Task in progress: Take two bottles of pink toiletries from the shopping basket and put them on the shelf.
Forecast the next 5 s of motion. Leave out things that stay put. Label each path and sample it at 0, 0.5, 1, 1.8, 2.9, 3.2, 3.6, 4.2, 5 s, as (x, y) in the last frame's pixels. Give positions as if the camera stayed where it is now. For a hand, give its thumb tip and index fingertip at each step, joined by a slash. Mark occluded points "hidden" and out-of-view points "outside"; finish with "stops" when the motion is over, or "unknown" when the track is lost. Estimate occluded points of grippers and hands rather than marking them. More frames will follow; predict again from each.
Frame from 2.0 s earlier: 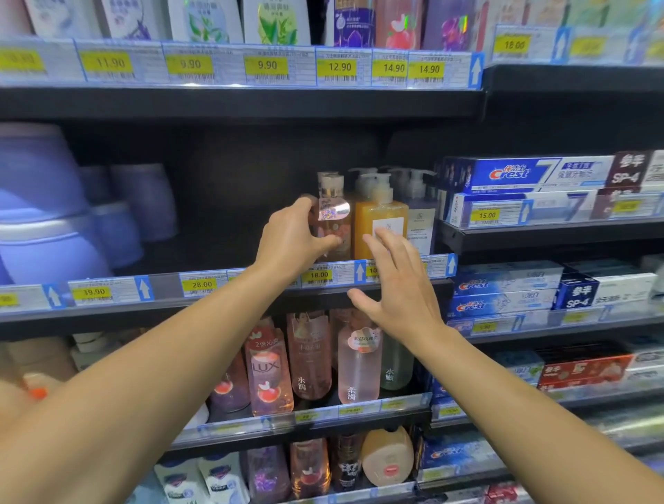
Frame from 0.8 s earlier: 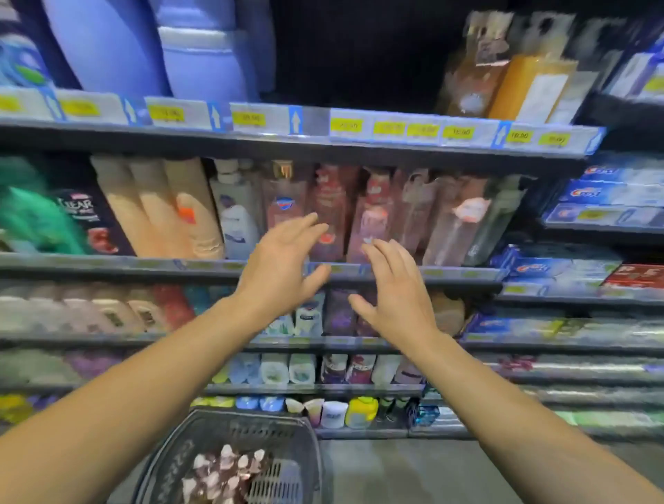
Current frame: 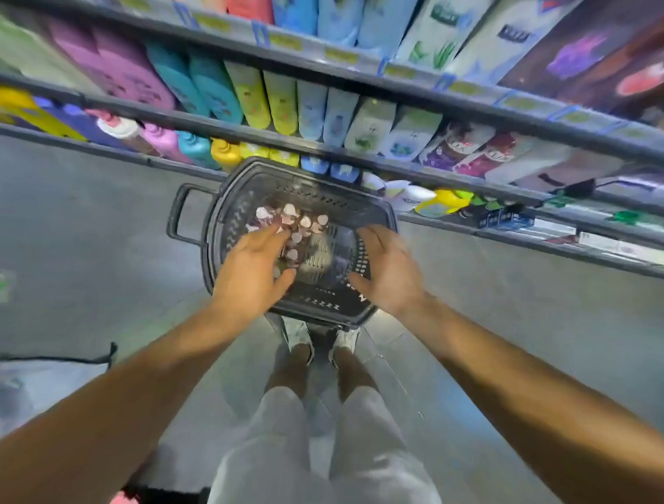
small amber bottle with white cap and shiny tag: (322, 222) (322, 222) (316, 226) (345, 257) hidden hidden hidden hidden hidden
left hand: (289, 268)/(282, 232) (290, 261)/(289, 247) (288, 260)/(293, 251) (294, 251)/(291, 245) unknown
right hand: (354, 276)/(365, 235) (320, 255)/(327, 230) (317, 230)/(318, 215) (349, 261)/(347, 246) unknown

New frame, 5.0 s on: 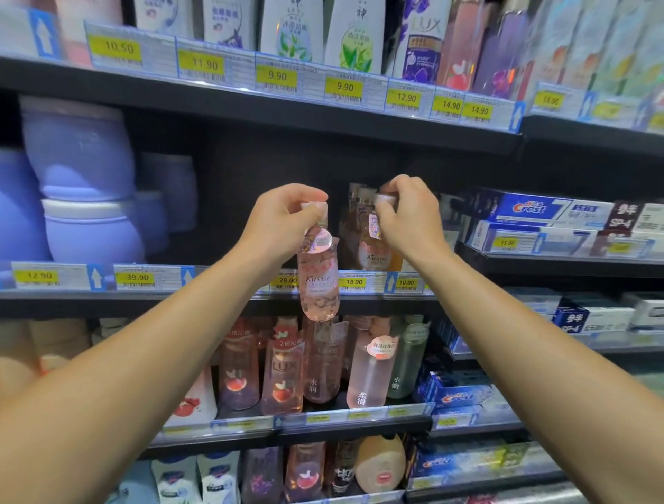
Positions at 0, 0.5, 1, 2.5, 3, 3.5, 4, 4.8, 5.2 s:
small pink bottle with white cap: (317, 265) (321, 273) (322, 269) (335, 232) (330, 228) (325, 226) stops
left hand: (323, 202)/(329, 195) (326, 209)/(334, 203) (326, 207)/(335, 200) (342, 233)/(331, 173) (332, 248)/(324, 203) (319, 241)/(315, 195) (288, 278)/(285, 239) outside outside
right hand: (385, 196)/(384, 190) (372, 260)/(384, 191) (368, 253)/(383, 203) (361, 312)/(372, 268) (360, 312)/(372, 268) (360, 314)/(372, 269) (325, 347)/(335, 295) outside outside

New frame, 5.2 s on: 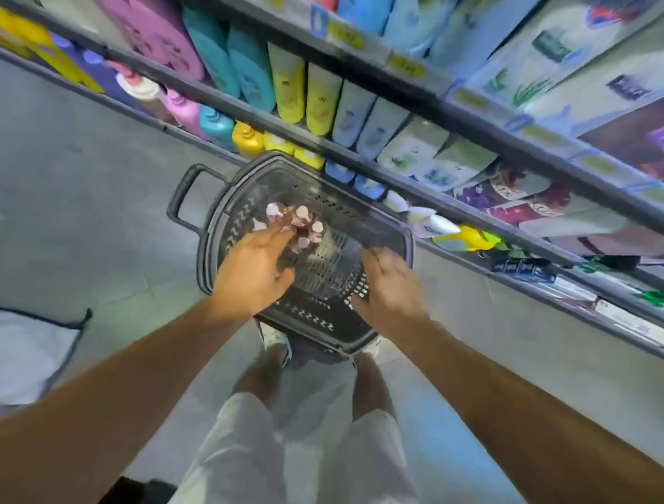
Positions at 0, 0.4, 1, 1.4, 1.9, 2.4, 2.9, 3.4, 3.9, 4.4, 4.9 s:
small pink bottle with white cap: (316, 231) (316, 231) (318, 234) (333, 253) (370, 305) outside hidden hidden hidden hidden hidden
small pink bottle with white cap: (303, 244) (303, 244) (304, 243) (305, 252) (296, 277) outside hidden hidden hidden hidden hidden
left hand: (290, 269)/(288, 233) (295, 260)/(298, 236) (302, 251)/(307, 238) (304, 254)/(303, 245) (299, 281)/(293, 250) unknown
right hand: (358, 298)/(363, 257) (318, 261)/(328, 235) (322, 237)/(322, 228) (337, 256)/(339, 246) (372, 300)/(382, 280) outside unknown

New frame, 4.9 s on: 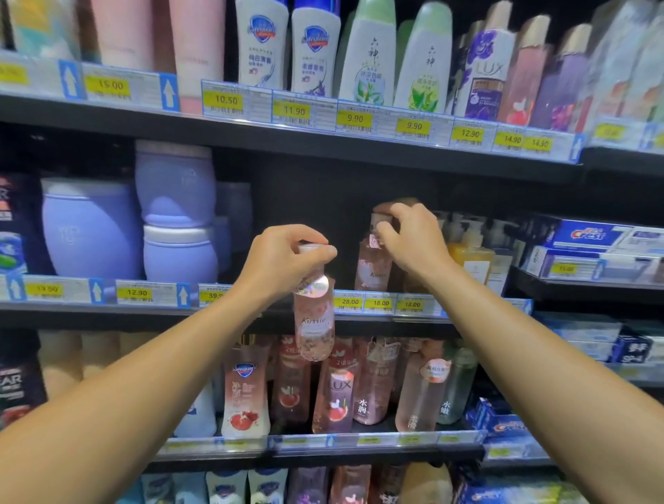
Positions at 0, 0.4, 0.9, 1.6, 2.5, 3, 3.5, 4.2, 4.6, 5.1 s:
small pink bottle with white cap: (375, 257) (375, 258) (389, 258) (383, 257) (397, 247) stops
small pink bottle with white cap: (313, 306) (316, 309) (315, 306) (314, 305) (378, 272) (406, 262) (400, 251) (395, 256) stops
left hand: (332, 248)/(328, 246) (337, 254)/(332, 248) (336, 250)/(331, 246) (332, 248)/(327, 243) (396, 205)/(388, 208) (407, 283)/(418, 199) (399, 267)/(407, 199) (396, 279)/(391, 211) (395, 278)/(389, 215) (379, 293)/(369, 235)
right hand: (381, 220)/(378, 208) (368, 273)/(385, 219) (381, 269)/(400, 229) (376, 260)/(399, 241) (372, 319)/(384, 287) (399, 312)/(412, 281) (414, 329)/(426, 291) (415, 328)/(427, 290) (415, 328)/(426, 290) (409, 336)/(427, 293)

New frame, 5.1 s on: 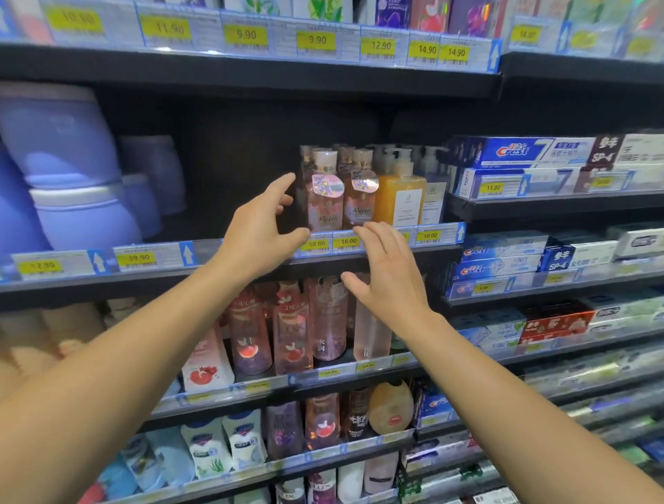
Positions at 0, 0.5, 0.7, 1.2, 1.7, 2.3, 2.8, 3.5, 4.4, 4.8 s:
amber pump bottle: hidden outside outside outside outside outside outside outside outside (208, 348)
pink pump bottle: hidden outside outside outside outside outside outside outside outside (79, 373)
left hand: (308, 232)/(291, 172) (211, 458)/(209, 397) outside/(165, 492) outside outside outside outside outside (4, 480)/(29, 427) (54, 284)/(76, 254)
right hand: (345, 271)/(359, 227) (271, 442)/(280, 379) outside/(240, 464) outside outside outside outside outside (203, 468)/(195, 420) (207, 287)/(193, 242)

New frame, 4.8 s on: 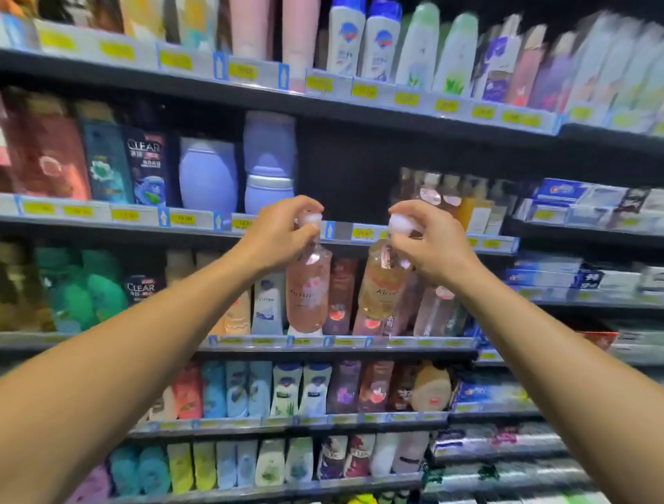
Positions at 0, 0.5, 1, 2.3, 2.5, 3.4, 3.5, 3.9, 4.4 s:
amber pump bottle: (386, 272) (390, 180) (370, 189) (381, 190) stops
pink pump bottle: (308, 277) (330, 226) (327, 221) (322, 229) (323, 230) (325, 232) stops
left hand: (316, 223)/(322, 210) (335, 173)/(341, 164) (337, 170)/(338, 168) (333, 175)/(338, 173) (335, 177)/(339, 174) (339, 176)/(343, 175) (341, 177)/(345, 175) (343, 176)/(345, 173) (338, 180)/(343, 178)
right hand: (395, 237)/(387, 213) (404, 157)/(394, 129) (378, 163)/(366, 144) (370, 210)/(394, 174) (370, 209)/(382, 169) (381, 196)/(389, 163) (383, 197)/(386, 165) (376, 203)/(385, 170) (376, 209)/(402, 188)

